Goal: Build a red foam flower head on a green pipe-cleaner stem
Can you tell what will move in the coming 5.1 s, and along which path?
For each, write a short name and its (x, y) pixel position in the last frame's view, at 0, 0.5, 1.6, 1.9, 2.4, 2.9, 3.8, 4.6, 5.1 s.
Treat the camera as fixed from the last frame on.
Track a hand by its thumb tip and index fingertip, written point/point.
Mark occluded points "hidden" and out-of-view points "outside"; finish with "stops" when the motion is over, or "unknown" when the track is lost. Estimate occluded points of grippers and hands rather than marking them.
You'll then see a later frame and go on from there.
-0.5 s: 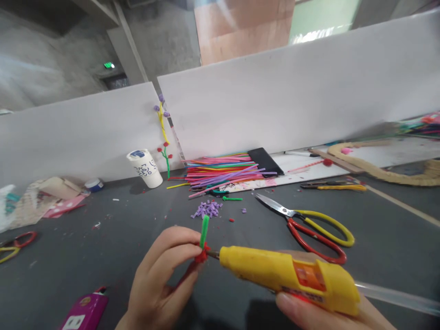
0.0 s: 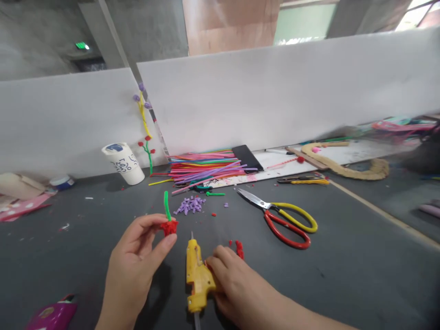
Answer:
red flower with green pipe-cleaner stem: (170, 225) (186, 234) (216, 265) (218, 265) (222, 266) (221, 266) (215, 257) (220, 263) (216, 263)
yellow hot glue gun: (198, 276) (212, 282) stops
left hand: (170, 232)/(164, 222) (186, 240)/(182, 230) (210, 272)/(218, 264) (214, 273)/(220, 264) (216, 278)/(222, 268) (214, 274)/(221, 264) (217, 265)/(212, 254) (226, 271)/(218, 260) (221, 262)/(213, 251)
right hand: (217, 292)/(206, 284) (233, 241)/(231, 248) (235, 245)/(234, 252) (232, 253)/(233, 261) (238, 254)/(234, 266) (235, 258)/(231, 269) (236, 249)/(231, 259) (229, 262)/(231, 269) (224, 260)/(216, 262)

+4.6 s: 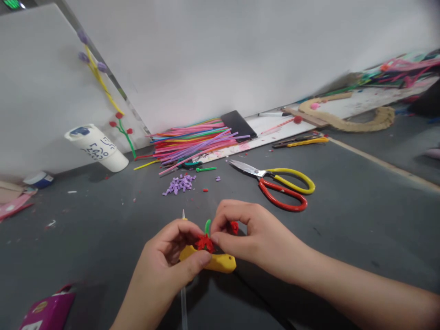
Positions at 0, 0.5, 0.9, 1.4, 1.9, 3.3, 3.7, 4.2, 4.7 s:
red flower with green pipe-cleaner stem: (206, 242) (202, 243) (203, 251) (199, 259) (188, 248) (188, 231) (204, 229) (199, 238) (194, 239)
left hand: (213, 249)/(203, 239) (204, 242)/(198, 231) (180, 246)/(200, 237) (198, 274)/(198, 254) (185, 258)/(190, 243) (183, 233)/(192, 227) (195, 237)/(194, 220) (201, 243)/(202, 232) (194, 241)/(194, 231)
right hand: (216, 240)/(218, 248) (212, 237)/(203, 241) (216, 244)/(204, 249) (211, 246)/(197, 251) (214, 233)/(205, 243) (218, 234)/(201, 230) (217, 233)/(215, 245) (213, 249)/(213, 260) (210, 250)/(207, 259)

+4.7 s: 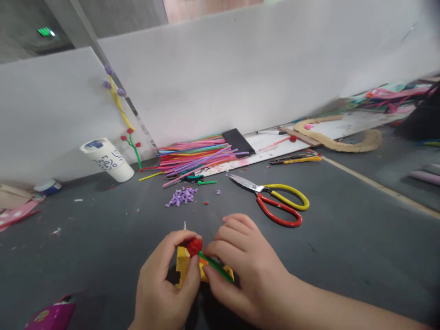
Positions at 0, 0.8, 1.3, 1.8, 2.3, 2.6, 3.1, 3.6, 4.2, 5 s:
red flower with green pipe-cleaner stem: (196, 248) (216, 198) (205, 210) (172, 199) (172, 204) (163, 206) (151, 204) (147, 229) (177, 213) (162, 203)
left hand: (196, 251)/(197, 241) (202, 226)/(202, 215) (220, 218)/(223, 215) (182, 205)/(180, 205) (176, 211)/(175, 215) (168, 212)/(165, 217) (161, 209)/(157, 207) (154, 238)/(153, 243) (184, 222)/(184, 219) (169, 210)/(166, 206)
right hand: (210, 259)/(207, 268) (227, 209)/(217, 218) (210, 217)/(215, 242) (181, 206)/(180, 208) (186, 208)/(190, 212) (210, 190)/(218, 205) (222, 177)/(220, 190) (201, 191)/(183, 213) (187, 213)/(186, 231) (216, 186)/(217, 188)

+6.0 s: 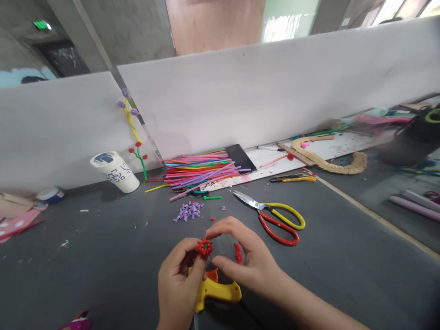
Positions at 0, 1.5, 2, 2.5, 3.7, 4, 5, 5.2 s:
red flower with green pipe-cleaner stem: (205, 247) (190, 231) (189, 227) (190, 233) (200, 249) (189, 244) (191, 250) (191, 252)
left hand: (206, 253)/(205, 250) (194, 234)/(194, 234) (193, 231)/(196, 233) (194, 237)/(197, 239) (216, 250)/(212, 256) (208, 244)/(205, 255) (213, 250)/(209, 258) (212, 251)/(209, 259)
right hand: (215, 256)/(208, 240) (228, 232)/(228, 236) (229, 252)/(230, 245) (231, 260)/(235, 257) (221, 255)/(216, 251) (226, 246)/(218, 245) (220, 256)/(213, 260) (217, 250)/(214, 251)

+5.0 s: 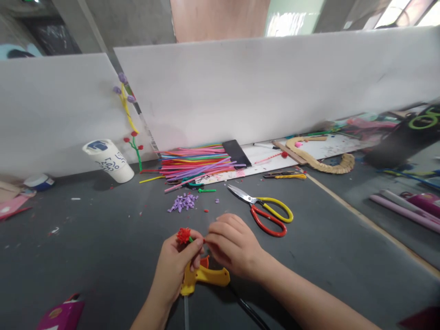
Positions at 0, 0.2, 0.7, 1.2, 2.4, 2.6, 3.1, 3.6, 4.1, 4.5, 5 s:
red flower with green pipe-cleaner stem: (184, 237) (184, 239) (186, 238) (177, 237) (136, 253) (132, 260) (138, 259) (139, 263) (152, 240) (166, 242) (180, 244)
scissors with red and yellow handles: (262, 208) (262, 208) (262, 208) (262, 208) (203, 257) (202, 258) (203, 259) (206, 264) (248, 211) (250, 212) (251, 213)
small red foam petal: (204, 240) (204, 239) (205, 240) (194, 231) (170, 235) (168, 240) (173, 242) (176, 233) (179, 227) (191, 234) (198, 236)
left hand: (205, 237)/(201, 244) (205, 238)/(201, 245) (204, 238)/(202, 249) (191, 233)/(190, 242) (169, 236)/(167, 240) (167, 239)/(164, 245) (173, 239)/(167, 247) (174, 237)/(171, 243) (179, 227)/(177, 230) (190, 232)/(189, 240) (200, 237)/(199, 242)
right hand: (212, 242)/(205, 245) (210, 237)/(206, 238) (209, 239)/(207, 245) (224, 224)/(202, 213) (201, 280)/(211, 265) (197, 283)/(213, 269) (196, 287)/(216, 275) (196, 287)/(220, 279) (249, 216)/(251, 211) (248, 215)/(246, 212) (202, 238)/(196, 244)

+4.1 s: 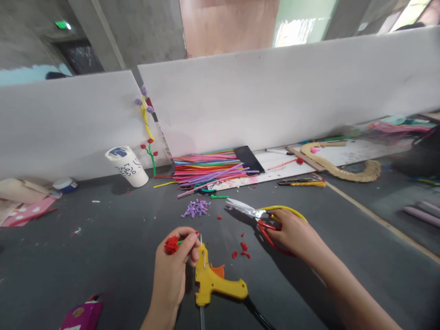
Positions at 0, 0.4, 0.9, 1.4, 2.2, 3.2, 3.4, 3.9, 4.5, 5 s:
red flower with green pipe-cleaner stem: (172, 245) (185, 248) (198, 250) (213, 248) (219, 251) stops
small red foam petal: (197, 233) (210, 241) (216, 243) (226, 238) (225, 247) stops
left hand: (198, 233)/(196, 236) (208, 239)/(207, 247) (218, 245)/(216, 250) (216, 252)/(221, 247) (212, 254)/(221, 251) (213, 252)/(221, 254) (213, 252)/(221, 255) (212, 251)/(220, 250) (213, 251)/(221, 252) (214, 252)/(221, 256)
right hand: (266, 225)/(267, 219) (265, 223)/(263, 220) (221, 246)/(214, 252) (232, 238)/(225, 241) (230, 247)/(225, 251) (227, 246)/(225, 254) (228, 245)/(227, 254) (230, 245)/(225, 252) (228, 245)/(226, 252) (229, 245)/(227, 255)

